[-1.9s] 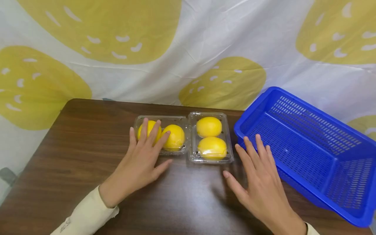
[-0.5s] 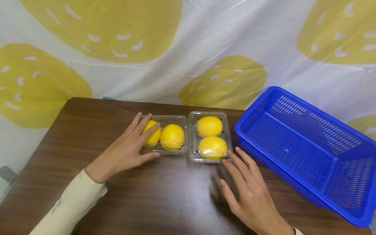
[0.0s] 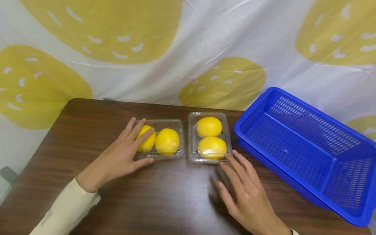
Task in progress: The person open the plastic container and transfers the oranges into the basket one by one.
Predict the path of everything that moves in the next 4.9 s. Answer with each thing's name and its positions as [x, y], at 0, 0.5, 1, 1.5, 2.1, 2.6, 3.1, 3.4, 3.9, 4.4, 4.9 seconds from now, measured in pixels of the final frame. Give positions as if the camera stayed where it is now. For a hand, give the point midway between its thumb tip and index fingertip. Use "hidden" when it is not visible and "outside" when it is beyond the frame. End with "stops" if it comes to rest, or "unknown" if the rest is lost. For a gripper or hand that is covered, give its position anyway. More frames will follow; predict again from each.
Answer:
clear plastic clamshell container: [157, 139] [154, 145] [152, 156] [154, 163] [160, 172] stops
yellow-orange citrus fruit: [145, 138] [141, 145] [139, 156] [139, 163] [146, 172] stops
yellow-orange citrus fruit: [167, 142] [165, 148] [164, 157] [165, 164] [173, 174] [175, 177] stops
left hand: [158, 143] [156, 150] [154, 160] [156, 169] [163, 177] [166, 180] [178, 177] [186, 177] [191, 177] stops
right hand: [221, 170] [216, 174] [211, 179] [195, 188] [190, 184] [191, 184] [192, 182] [192, 181] [191, 182] [192, 181] [192, 187]

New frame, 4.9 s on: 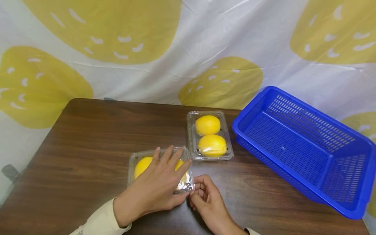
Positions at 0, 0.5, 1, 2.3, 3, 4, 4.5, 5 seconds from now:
left hand: [193, 174] [192, 173] [189, 174] [160, 177] [151, 177] [145, 176] stops
right hand: [192, 185] [192, 185] [191, 183] [191, 183] [192, 181] [191, 183] [175, 193] [157, 199]

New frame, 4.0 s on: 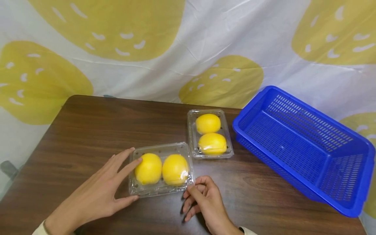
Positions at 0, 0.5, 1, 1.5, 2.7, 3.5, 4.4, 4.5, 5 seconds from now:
left hand: [145, 174] [145, 174] [146, 174] [145, 174] [145, 173] [148, 172] [141, 152] [139, 147] [133, 136]
right hand: [191, 181] [175, 191] [157, 196] [149, 196] [148, 191] [150, 190] [152, 192] stops

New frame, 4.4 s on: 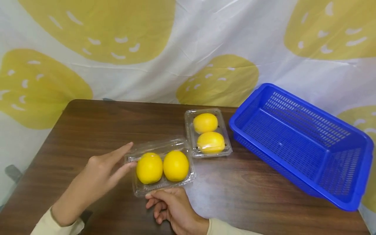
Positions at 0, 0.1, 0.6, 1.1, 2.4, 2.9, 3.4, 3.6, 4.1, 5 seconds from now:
left hand: [139, 152] [136, 147] [131, 137] [135, 134] [138, 144] [139, 155] [140, 163] [140, 166] stops

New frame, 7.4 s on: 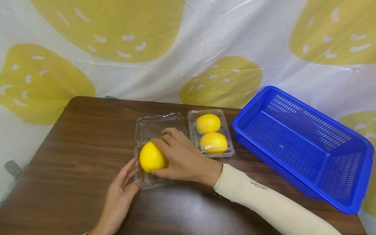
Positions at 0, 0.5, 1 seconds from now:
yellow-orange citrus fruit: [153, 157] [167, 149] [190, 139]
right hand: [157, 155] [170, 146] [192, 139]

